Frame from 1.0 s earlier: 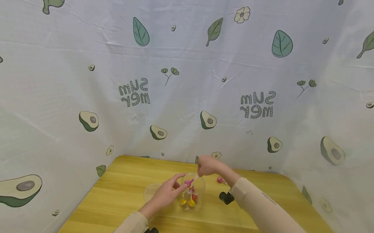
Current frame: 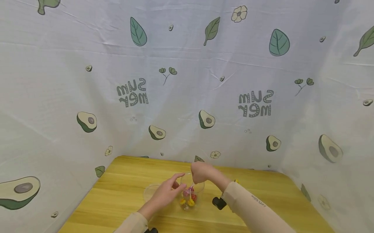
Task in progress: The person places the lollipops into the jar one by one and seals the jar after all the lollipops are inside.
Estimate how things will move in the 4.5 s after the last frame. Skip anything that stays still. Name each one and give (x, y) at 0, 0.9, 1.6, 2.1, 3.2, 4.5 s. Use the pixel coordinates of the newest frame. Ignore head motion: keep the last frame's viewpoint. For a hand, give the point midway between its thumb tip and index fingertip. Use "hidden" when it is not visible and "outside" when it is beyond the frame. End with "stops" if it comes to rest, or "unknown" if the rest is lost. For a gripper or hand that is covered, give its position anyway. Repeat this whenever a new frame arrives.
pink lollipop: (189, 190) (190, 199) stops
right hand: (204, 183) (210, 176) (227, 176) (234, 180) (237, 185) (237, 190)

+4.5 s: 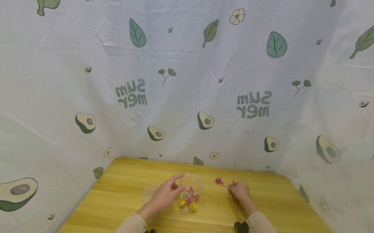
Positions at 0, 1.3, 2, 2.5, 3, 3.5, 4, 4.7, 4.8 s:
pink lollipop: (220, 181) (219, 182) (217, 181) (215, 177) (213, 173) (210, 168) (203, 167) (194, 175) (192, 175)
right hand: (236, 191) (235, 192) (235, 192) (234, 185) (232, 180) (230, 174) (223, 169) (214, 171) (213, 170)

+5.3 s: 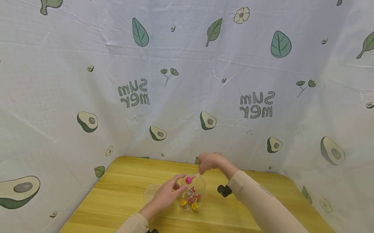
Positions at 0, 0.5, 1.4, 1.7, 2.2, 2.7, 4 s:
pink lollipop: (189, 180) (189, 186) (191, 192) (190, 197) stops
right hand: (210, 171) (208, 176) (202, 184) (205, 182) (218, 178) (229, 178) (251, 188)

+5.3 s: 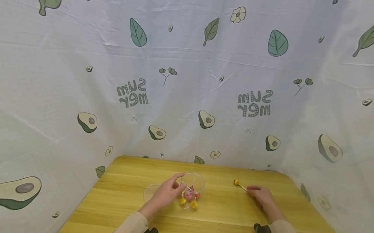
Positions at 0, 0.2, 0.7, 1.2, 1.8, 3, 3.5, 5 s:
yellow lollipop: (238, 183) (238, 183) (238, 183) (238, 183) (237, 183) (231, 177) (227, 175) (212, 175)
right hand: (255, 192) (254, 192) (255, 194) (255, 194) (255, 194) (250, 185) (247, 182) (233, 177)

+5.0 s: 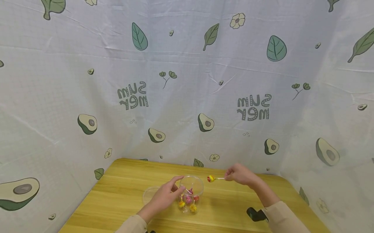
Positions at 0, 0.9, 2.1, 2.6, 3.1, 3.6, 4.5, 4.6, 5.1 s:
yellow lollipop: (212, 179) (200, 183) (190, 189) (190, 192) (187, 197) (187, 201) (187, 208) stops
left hand: (192, 182) (191, 183) (191, 182) (191, 183) (191, 182) (191, 182) (190, 181) (188, 180) (175, 184)
right hand: (233, 181) (219, 181) (207, 182) (205, 184) (203, 184) (201, 187) (195, 187) (194, 188) (180, 200)

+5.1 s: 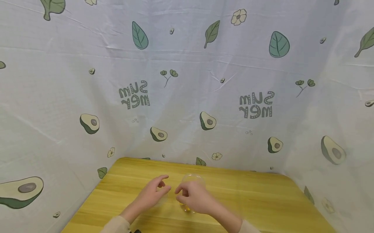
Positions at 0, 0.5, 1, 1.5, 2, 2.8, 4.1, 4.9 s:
left hand: (177, 182) (166, 187) (160, 192) (158, 197) (156, 200) (153, 201) (149, 202) (148, 198)
right hand: (182, 199) (169, 204) (165, 203) (167, 202) (168, 202) (168, 202) (164, 202) (164, 197)

